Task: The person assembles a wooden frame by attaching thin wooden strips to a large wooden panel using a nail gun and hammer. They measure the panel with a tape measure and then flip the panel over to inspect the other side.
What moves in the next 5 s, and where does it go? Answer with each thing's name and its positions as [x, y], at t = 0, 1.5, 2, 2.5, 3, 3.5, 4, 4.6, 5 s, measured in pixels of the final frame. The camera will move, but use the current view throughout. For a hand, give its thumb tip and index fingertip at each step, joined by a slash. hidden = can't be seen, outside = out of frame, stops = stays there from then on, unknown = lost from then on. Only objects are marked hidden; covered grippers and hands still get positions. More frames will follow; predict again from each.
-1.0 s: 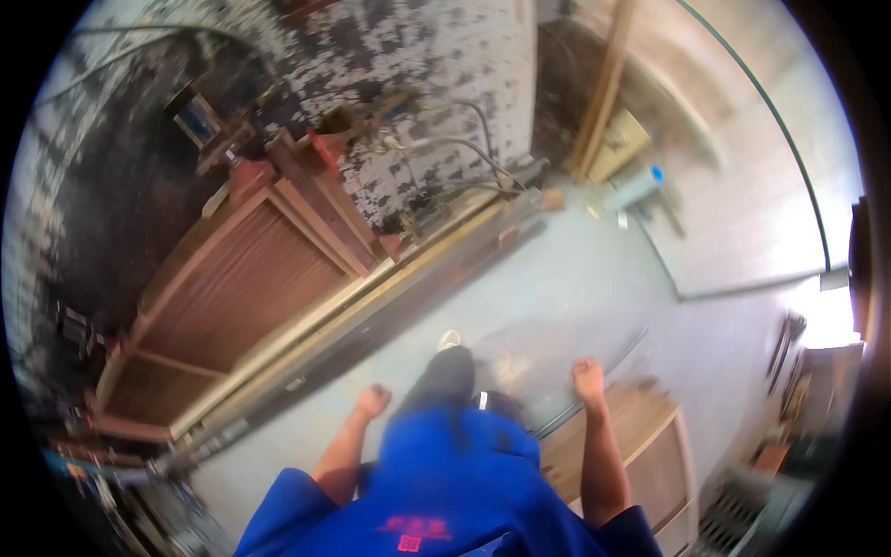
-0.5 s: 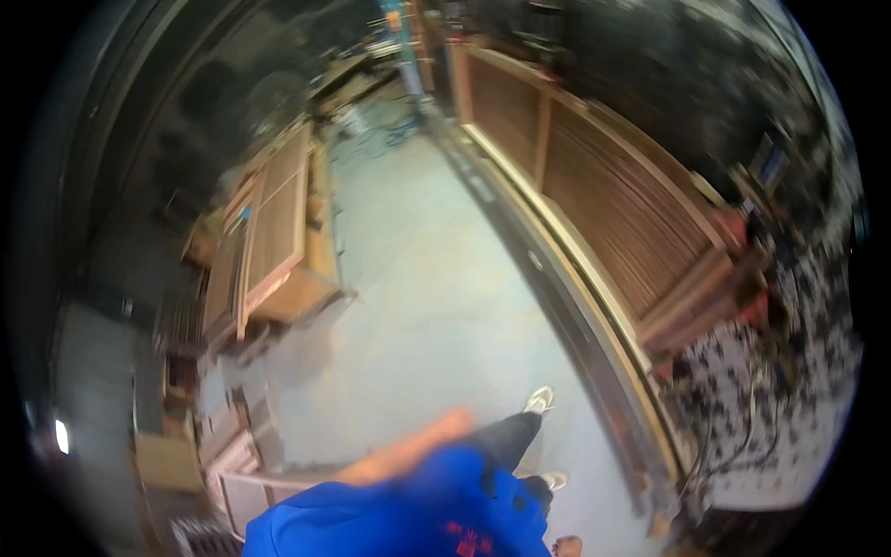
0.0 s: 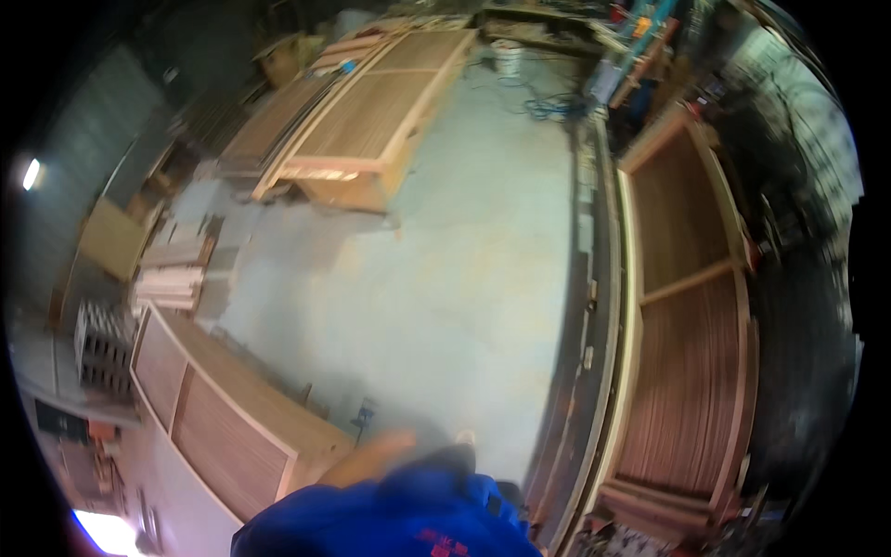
large framed wooden panel with a crossbar: [390, 84] [390, 84] [405, 82] [412, 85] [420, 80] [413, 70] [421, 121] [318, 207] [224, 249]
left hand: [407, 442]/[403, 440] [445, 119]/[453, 127] [441, 109]/[447, 116] [456, 102]/[465, 113] [469, 104]/[477, 117] [467, 110]/[454, 118] [431, 170]/[417, 176] [328, 272]/[326, 275] [265, 314]/[269, 317]
right hand: [533, 480]/[532, 482] [492, 76]/[493, 78] [426, 63]/[423, 64] [379, 74]/[376, 73] [376, 61]/[384, 61] [371, 16]/[369, 18] [354, 11]/[328, 14] [194, 94]/[186, 99] [131, 180]/[126, 181]

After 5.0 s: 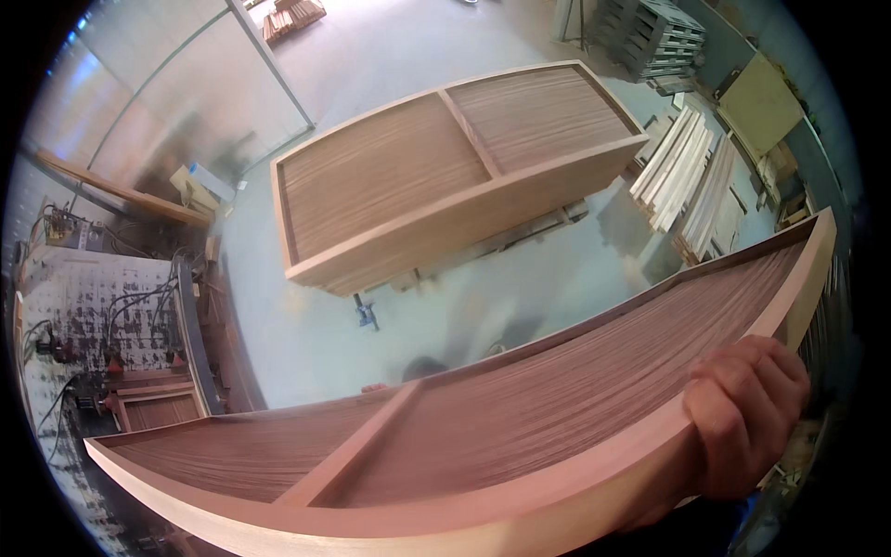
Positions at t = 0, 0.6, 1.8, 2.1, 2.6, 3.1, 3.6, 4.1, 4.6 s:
large framed wooden panel with a crossbar: [369, 439] [481, 208] [469, 170] [470, 167] [461, 202] [475, 143] [541, 125] [562, 81] [558, 86]
left hand: [382, 368]/[404, 357] [418, 268]/[430, 261] [441, 255]/[456, 260] [459, 266]/[474, 290] [454, 266]/[458, 277] [476, 201]/[483, 217] [574, 84]/[563, 82] [585, 75]/[578, 73] [582, 72]/[578, 72]
right hand: [660, 437]/[707, 389] [584, 20]/[597, 8] [487, 71]/[500, 78] [499, 73]/[504, 70] [651, 228]/[653, 236] [635, 225]/[637, 235] [668, 166]/[652, 169] [661, 167]/[650, 163] [656, 165]/[647, 160]

